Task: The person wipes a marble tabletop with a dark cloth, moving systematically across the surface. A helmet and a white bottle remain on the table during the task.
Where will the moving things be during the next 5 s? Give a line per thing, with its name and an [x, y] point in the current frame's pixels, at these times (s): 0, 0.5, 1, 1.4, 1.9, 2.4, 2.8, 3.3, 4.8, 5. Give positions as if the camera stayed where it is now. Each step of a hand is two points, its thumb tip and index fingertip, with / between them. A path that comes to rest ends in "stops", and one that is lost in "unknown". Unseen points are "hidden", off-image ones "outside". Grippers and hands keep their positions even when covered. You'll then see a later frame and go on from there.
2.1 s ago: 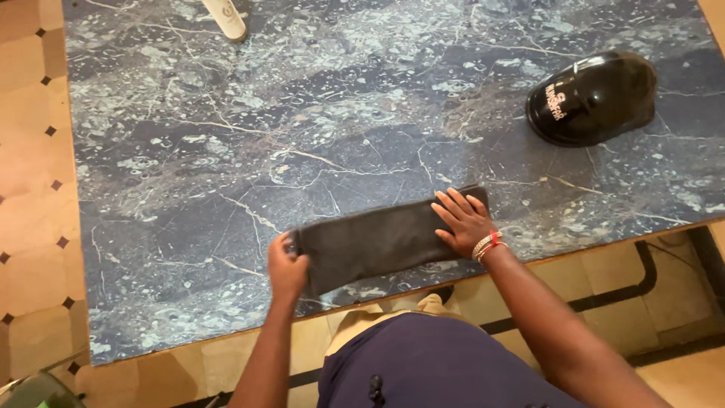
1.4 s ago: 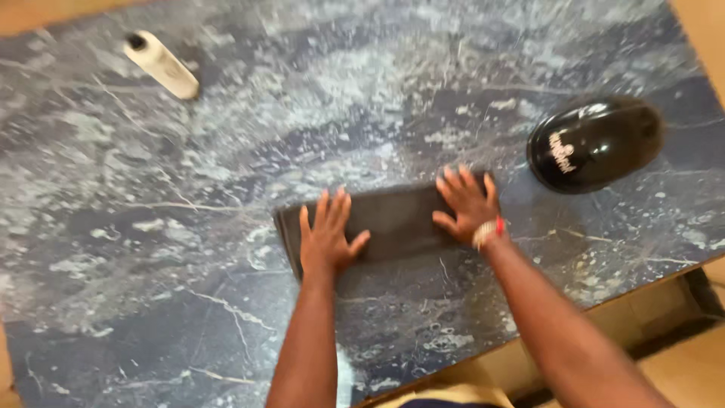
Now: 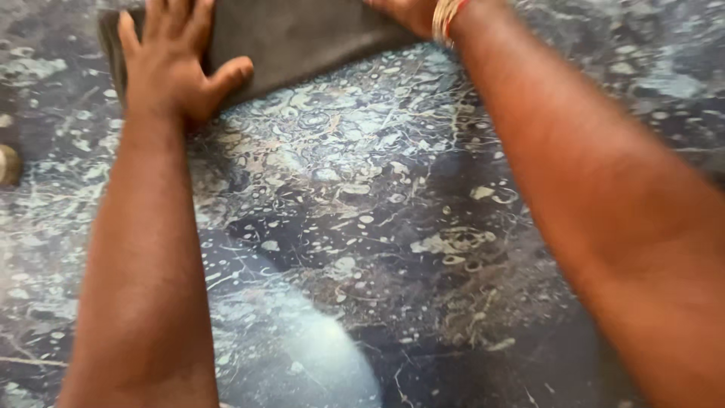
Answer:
dark folded cloth: [283, 34] [348, 325] outside outside outside outside outside outside outside outside
left hand: [251, 71]/[211, 1] [307, 365]/[266, 297] outside outside outside outside outside outside outside outside

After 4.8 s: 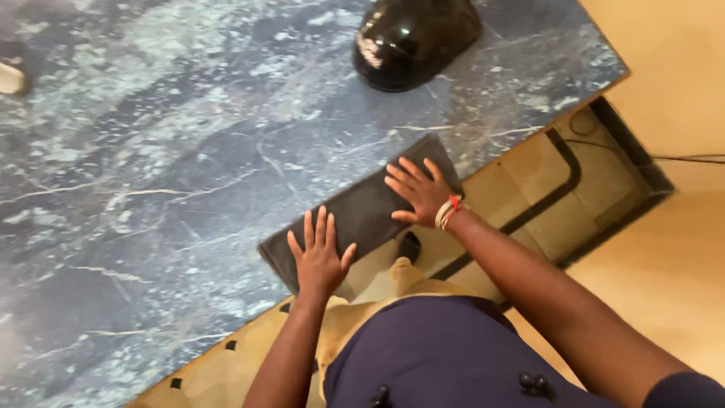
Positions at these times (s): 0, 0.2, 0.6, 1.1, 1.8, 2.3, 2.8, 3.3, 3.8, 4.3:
dark folded cloth: [362, 214] [403, 192] [407, 182] [457, 147] [534, 109] [516, 122] [509, 110] [451, 146] [377, 200] [281, 235]
left hand: [352, 244]/[328, 214] [391, 223]/[368, 190] [411, 216]/[395, 180] [463, 173]/[457, 135] [542, 134]/[535, 98] [528, 149]/[504, 120] [505, 140]/[473, 118] [437, 174]/[411, 150] [362, 232]/[314, 204] [258, 271]/[206, 270]
right hand: [394, 214]/[389, 178] [432, 194]/[428, 156] [416, 196]/[413, 160] [471, 159]/[477, 124] [546, 124]/[548, 89] [529, 131]/[516, 97] [538, 101]/[520, 70] [482, 142]/[469, 109] [421, 192]/[397, 162] [320, 220]/[289, 195]

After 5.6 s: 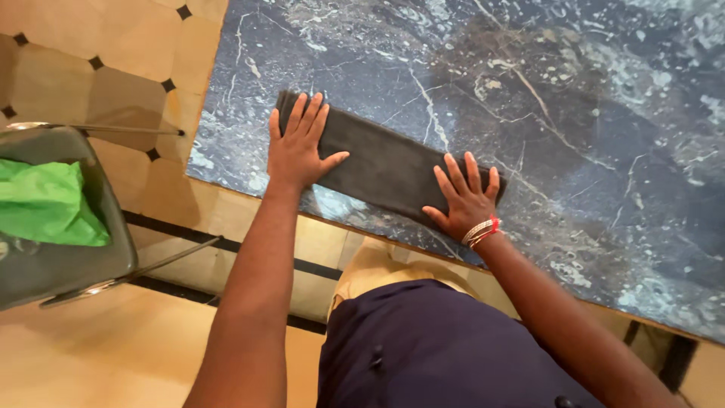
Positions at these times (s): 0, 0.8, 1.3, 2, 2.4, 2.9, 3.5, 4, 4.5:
dark folded cloth: [387, 168] [395, 164] [336, 182] [274, 149] [260, 105] [262, 140] [242, 120] [203, 90] [174, 71]
left hand: [346, 155]/[325, 104] [351, 152]/[330, 104] [290, 166]/[267, 121] [238, 124]/[216, 73] [237, 86]/[215, 30] [228, 127]/[211, 79] [214, 84]/[218, 28] [202, 41]/outside [187, 29]/outside
right hand: [425, 209]/[440, 168] [428, 206]/[449, 167] [371, 222]/[388, 181] [306, 188]/[328, 152] [282, 158]/[309, 127] [275, 175]/[304, 144] [251, 165]/[289, 147] [174, 139]/[221, 144] [139, 110]/[190, 122]

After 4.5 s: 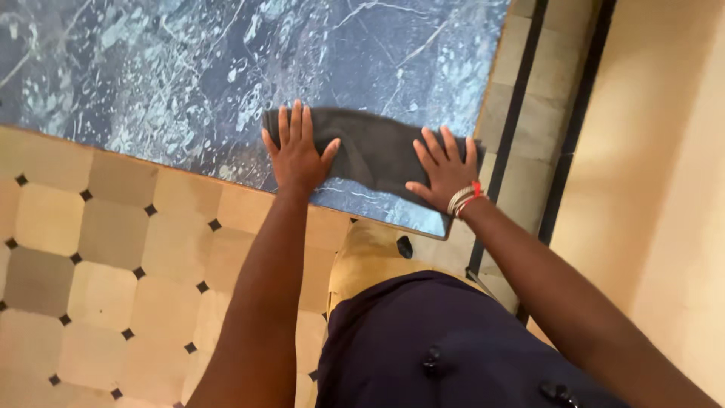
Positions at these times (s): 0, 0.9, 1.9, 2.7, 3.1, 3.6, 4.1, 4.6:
dark folded cloth: [374, 152] [306, 121] [258, 22] outside [239, 78] [182, 120] [257, 145] [328, 179]
left hand: [337, 138]/[304, 104] [262, 110]/[234, 65] [225, 7]/outside outside [210, 57]/[188, 9] [144, 111]/[120, 67] [219, 139]/[202, 97] [286, 169]/[276, 126]
right hand: [408, 183]/[418, 141] [347, 158]/[359, 115] [306, 40]/outside outside [282, 102]/[310, 71] [218, 134]/[244, 99] [284, 168]/[311, 135] [353, 201]/[384, 174]

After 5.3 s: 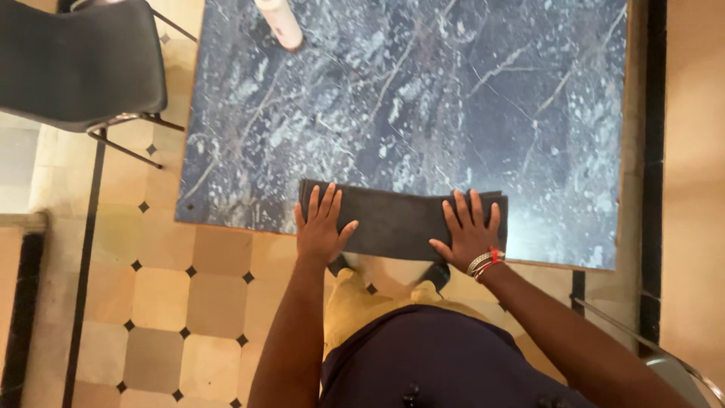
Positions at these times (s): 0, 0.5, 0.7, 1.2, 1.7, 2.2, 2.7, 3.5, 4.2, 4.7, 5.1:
dark folded cloth: [402, 223] [327, 175] [313, 173] [314, 177] [324, 182] [404, 171] [435, 182] [483, 193] [387, 173] [312, 163] [267, 152]
left hand: [356, 222]/[338, 190] [284, 174]/[268, 144] [273, 169]/[259, 139] [275, 168]/[265, 135] [293, 168]/[289, 133] [367, 182]/[348, 147] [414, 196]/[406, 159] [456, 210]/[451, 172] [359, 186]/[355, 153] [280, 169]/[276, 139] [239, 161]/[231, 133]
right hand: [433, 240]/[448, 201] [355, 192]/[371, 157] [341, 190]/[359, 158] [337, 201]/[357, 171] [345, 207]/[364, 179] [441, 184]/[458, 148] [477, 181]/[497, 150] [527, 198]/[547, 166] [430, 179]/[448, 146] [354, 167]/[370, 136] [305, 154]/[318, 121]

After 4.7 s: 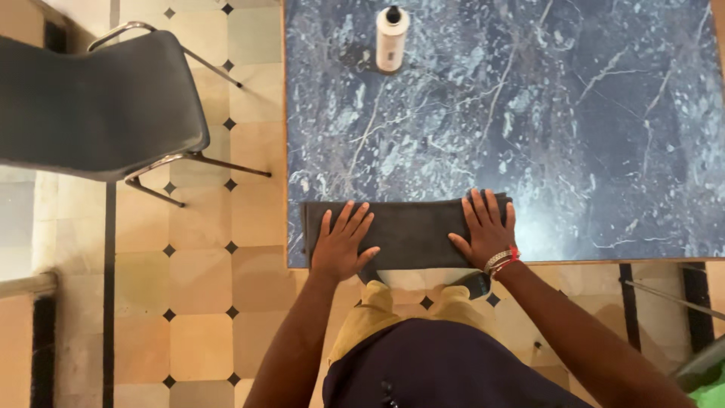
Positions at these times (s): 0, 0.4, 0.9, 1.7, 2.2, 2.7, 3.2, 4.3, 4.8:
dark folded cloth: [408, 235] [355, 226] [375, 227] [464, 224] [398, 207] [357, 190] [423, 165] [429, 166] [446, 202]
left hand: [378, 248]/[368, 213] [324, 240]/[311, 209] [349, 239]/[339, 204] [434, 229]/[418, 194] [358, 228]/[333, 198] [317, 216]/[286, 188] [384, 174]/[365, 137] [393, 197]/[366, 170] [405, 211]/[389, 178]
right hand: [451, 234]/[466, 199] [396, 224]/[408, 187] [423, 231]/[435, 194] [490, 228]/[517, 194] [424, 204]/[439, 162] [381, 187]/[389, 144] [456, 174]/[476, 135] [453, 157]/[457, 114] [474, 203]/[493, 166]

